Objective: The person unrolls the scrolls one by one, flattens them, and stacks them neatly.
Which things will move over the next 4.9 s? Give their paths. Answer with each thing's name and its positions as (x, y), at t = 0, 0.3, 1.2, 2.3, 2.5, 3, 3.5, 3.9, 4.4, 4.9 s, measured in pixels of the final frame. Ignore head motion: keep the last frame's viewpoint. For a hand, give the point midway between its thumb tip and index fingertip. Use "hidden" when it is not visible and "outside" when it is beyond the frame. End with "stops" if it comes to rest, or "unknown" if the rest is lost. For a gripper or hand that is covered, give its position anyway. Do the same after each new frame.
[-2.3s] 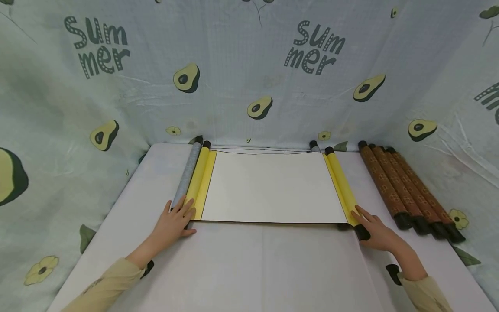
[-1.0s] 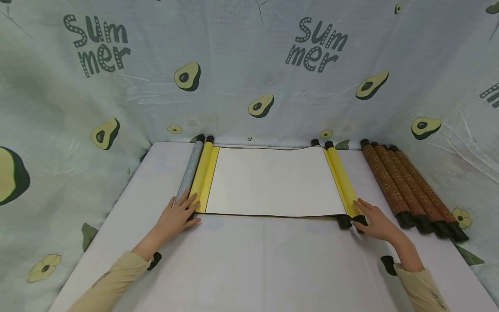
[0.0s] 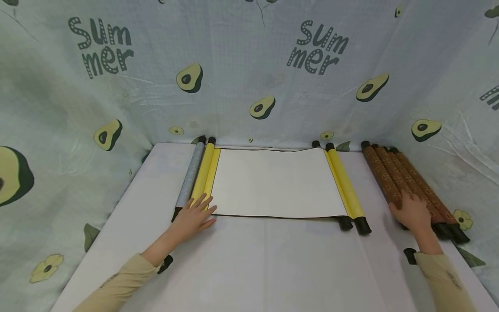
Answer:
brown patterned scroll: (395, 185) (395, 185) (394, 185) (389, 187) (387, 187) (385, 189) (385, 189) (365, 184) (329, 182) (299, 184)
left hand: (213, 214) (223, 218) (246, 212) (235, 210) stops
right hand: (393, 197) (395, 196) (392, 196) (391, 209) (391, 208) (393, 210) (393, 212) (377, 213) (342, 208) (317, 206)

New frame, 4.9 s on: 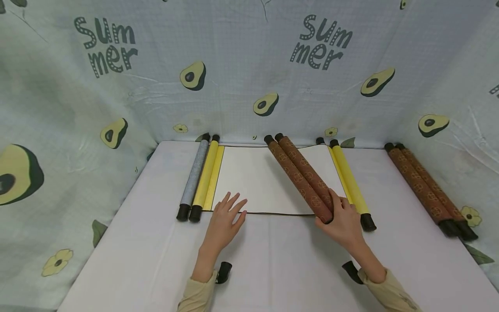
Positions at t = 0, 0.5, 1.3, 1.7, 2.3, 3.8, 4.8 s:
brown patterned scroll: (302, 180) (286, 186) (276, 195) stops
left hand: (243, 207) (246, 207) (254, 209) (260, 210) (263, 208) (261, 196) (265, 194)
right hand: (320, 203) (302, 207) (285, 217) (276, 219) (277, 216) (278, 196) (278, 195)

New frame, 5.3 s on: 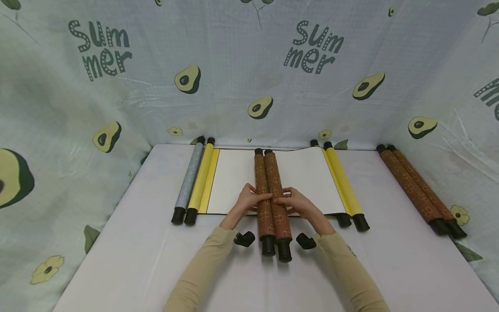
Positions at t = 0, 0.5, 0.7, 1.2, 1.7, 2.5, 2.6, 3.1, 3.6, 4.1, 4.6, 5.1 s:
right hand: (274, 195) (274, 192) (276, 193) (279, 194) (285, 192) (282, 193) (282, 194) (286, 196) (287, 196) (288, 197) (288, 193) (292, 194)

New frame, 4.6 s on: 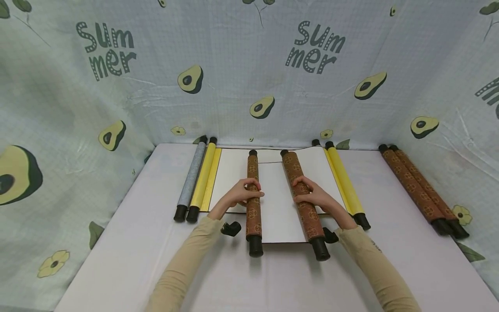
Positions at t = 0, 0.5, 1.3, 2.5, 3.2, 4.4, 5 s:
left hand: (258, 192) (255, 191) (254, 190) (251, 187) (250, 188) stops
right hand: (289, 192) (293, 192) (295, 190) (299, 190) (302, 192) (307, 189) (306, 191)

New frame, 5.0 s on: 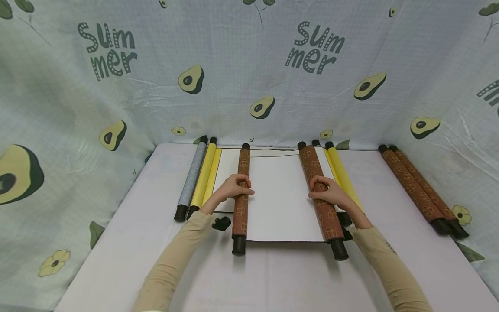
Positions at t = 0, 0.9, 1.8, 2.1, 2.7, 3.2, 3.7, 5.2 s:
left hand: (248, 190) (244, 185) (240, 183) (239, 184) (240, 186) (239, 185) (237, 185) (230, 185)
right hand: (306, 191) (311, 185) (315, 183) (314, 186) (315, 190) (318, 187) (319, 187) (321, 190)

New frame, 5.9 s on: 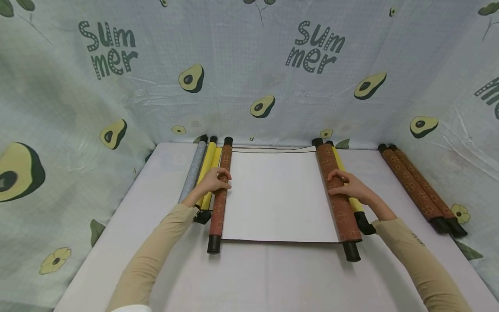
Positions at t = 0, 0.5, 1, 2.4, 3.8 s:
left hand: (228, 183) (227, 181) (225, 180) (224, 178) (219, 179)
right hand: (324, 186) (326, 184) (326, 184) (329, 186) (338, 185)

